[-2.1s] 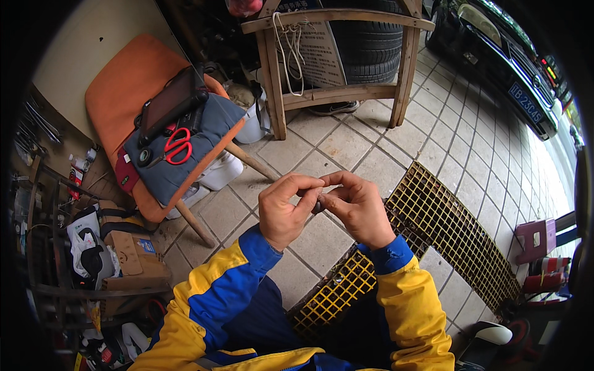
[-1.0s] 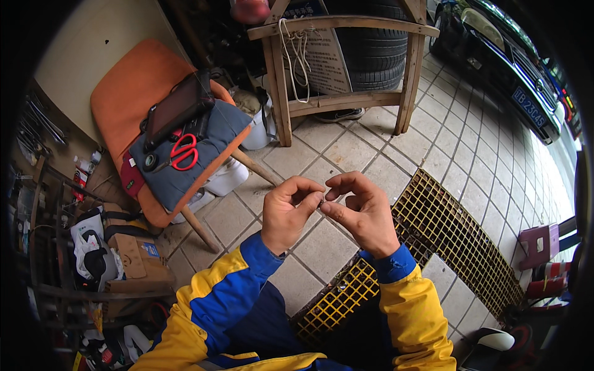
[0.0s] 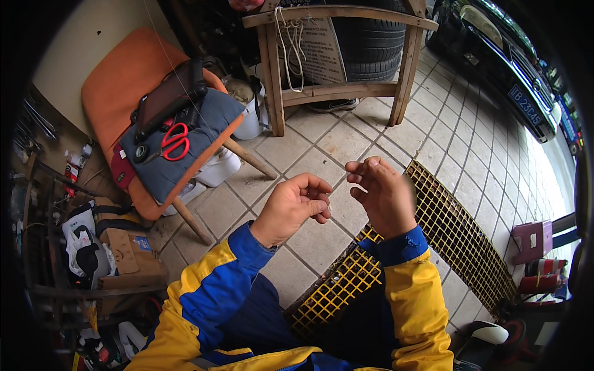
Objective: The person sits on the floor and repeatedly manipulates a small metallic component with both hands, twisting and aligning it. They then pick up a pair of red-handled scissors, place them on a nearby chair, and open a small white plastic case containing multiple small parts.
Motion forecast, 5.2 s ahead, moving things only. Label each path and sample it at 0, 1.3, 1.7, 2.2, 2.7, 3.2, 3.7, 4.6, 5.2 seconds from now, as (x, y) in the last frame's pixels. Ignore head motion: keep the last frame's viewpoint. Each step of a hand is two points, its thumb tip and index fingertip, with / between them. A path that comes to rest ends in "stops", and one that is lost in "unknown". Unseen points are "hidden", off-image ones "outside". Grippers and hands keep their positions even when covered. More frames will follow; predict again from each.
small metal component with thin line: (327, 205) (333, 203) (331, 198) (318, 199) (319, 203) (315, 205) (318, 197) (321, 203) (323, 205)
left hand: (326, 202)/(330, 191) (331, 206)/(331, 205) (326, 203)/(330, 206) (312, 193)/(315, 194) (314, 203)/(314, 195) (312, 199)/(315, 193) (314, 192)/(317, 185) (312, 192)/(318, 188) (316, 193)/(321, 189)
right hand: (373, 160)/(366, 165) (348, 166)/(344, 178) (342, 172)/(344, 178) (323, 203)/(328, 200) (323, 204)/(328, 200) (323, 207)/(325, 204) (321, 202)/(319, 195) (323, 192)/(316, 196) (320, 193)/(316, 197)

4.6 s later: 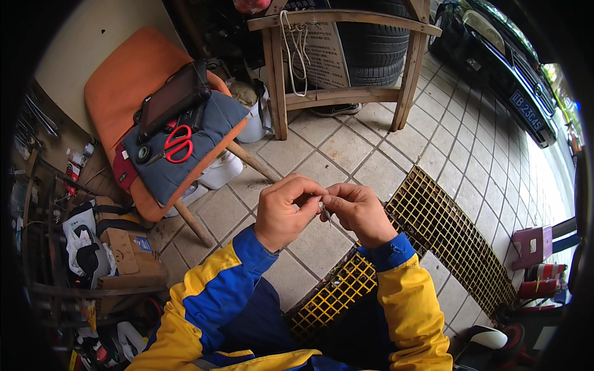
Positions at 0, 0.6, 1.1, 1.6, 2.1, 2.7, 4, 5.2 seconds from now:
small metal component with thin line: (324, 209) (326, 211) (323, 205) (323, 200) (322, 204) (325, 204) (320, 193) (326, 198)
left hand: (316, 197)/(322, 193) (320, 199)/(325, 195) (316, 192)/(318, 186) (317, 191)/(322, 186) (314, 199)/(321, 187) (324, 203)/(325, 191) (300, 175)/(306, 179) (314, 191)/(322, 184)
right hand: (326, 198)/(319, 201) (324, 199)/(319, 203) (326, 198)/(326, 197) (333, 194)/(334, 191) (341, 193)/(341, 190) (336, 193)/(336, 196) (371, 164)/(366, 183) (355, 169)/(354, 191)

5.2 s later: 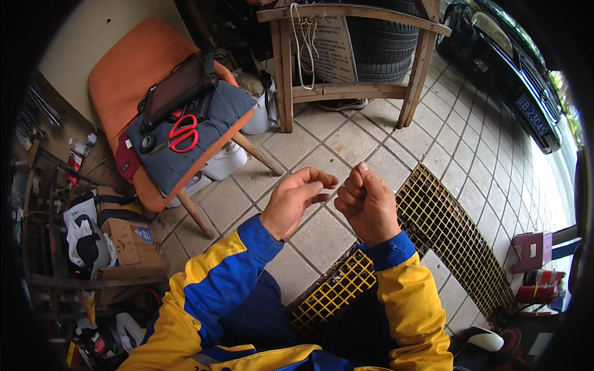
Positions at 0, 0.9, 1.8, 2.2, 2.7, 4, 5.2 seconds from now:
small metal component with thin line: (332, 191) (333, 197) (328, 197) (328, 197) (330, 203) (329, 194) (330, 198)
left hand: (320, 184)/(329, 177) (334, 204)/(335, 198) (330, 196)/(330, 191) (328, 196)/(328, 190) (326, 198)/(331, 196) (323, 192)/(326, 187) (322, 199)/(324, 197)
right hand: (363, 163)/(361, 185) (372, 162)/(370, 181) (371, 164)/(368, 179) (367, 167)/(366, 178) (370, 164)/(368, 176) (336, 185)/(333, 186) (344, 175)/(340, 173)

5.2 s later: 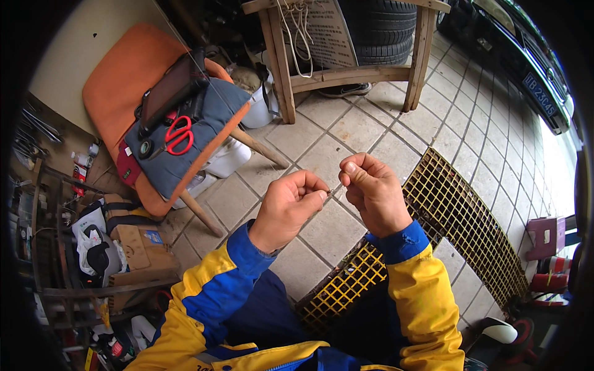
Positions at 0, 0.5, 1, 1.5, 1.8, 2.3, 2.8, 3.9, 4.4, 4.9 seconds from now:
small metal component with thin line: (331, 192) (323, 190) (328, 189) (323, 189) (326, 186) (324, 184) (316, 187) (321, 193) (324, 195) (322, 187)
left hand: (323, 194)/(326, 191) (316, 189)/(319, 183) (322, 187)/(321, 188) (315, 188)/(320, 193) (318, 189)/(322, 188) (319, 188)/(318, 181) (318, 190)/(317, 185) (322, 195)/(319, 189) (324, 197)/(320, 191) (317, 191)/(314, 184)
right hand: (346, 166)/(341, 165) (325, 196)/(320, 183) (330, 196)/(333, 191) (332, 189)/(337, 182) (331, 182)/(333, 176) (333, 188)/(326, 179) (328, 188)/(326, 186) (332, 195)/(332, 193) (333, 192)/(334, 192) (341, 178)/(338, 177)

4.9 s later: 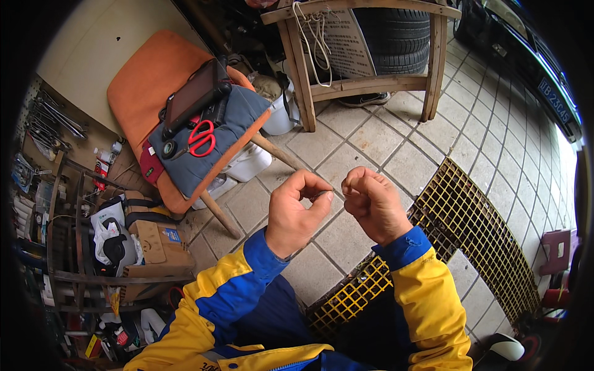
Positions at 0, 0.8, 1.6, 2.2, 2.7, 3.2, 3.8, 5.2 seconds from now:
small metal component with thin line: (335, 192) (335, 192) (340, 208) hidden hidden hidden hidden (329, 199)
left hand: (329, 195)/(327, 189) (329, 198)/(333, 189) (330, 210)/(334, 207) (308, 338)/(318, 330) (301, 340)/(308, 334) (297, 346)/(303, 347) (328, 311)/(327, 306) (323, 204)/(322, 198)
right hand: (353, 184)/(350, 183) (358, 189)/(351, 195) (362, 193)/(358, 201) (351, 323)/(351, 321) (343, 327)/(336, 323) (356, 328)/(344, 330) (373, 294)/(363, 299) (359, 193)/(355, 198)

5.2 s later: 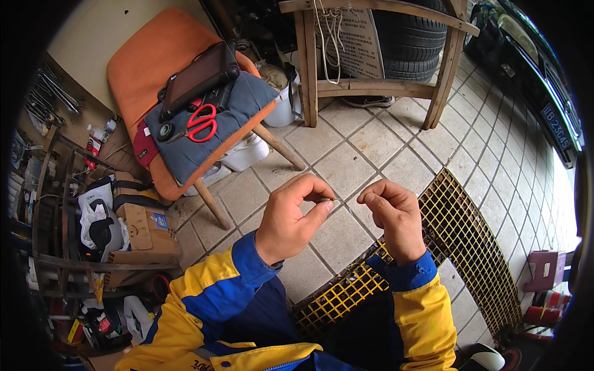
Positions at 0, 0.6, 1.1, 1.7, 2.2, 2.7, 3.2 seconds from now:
left hand: (329, 204)/(328, 198) (329, 203)/(327, 195) (337, 204)/(337, 203) (330, 204)/(328, 203) (326, 201)/(326, 201) (322, 206)/(320, 203) (297, 337)/(320, 331)
right hand: (366, 196)/(361, 202) (365, 196)/(360, 201) (362, 197)/(357, 203) (360, 201)/(356, 205) (351, 201)/(347, 205) (352, 203)/(347, 208) (364, 320)/(354, 316)

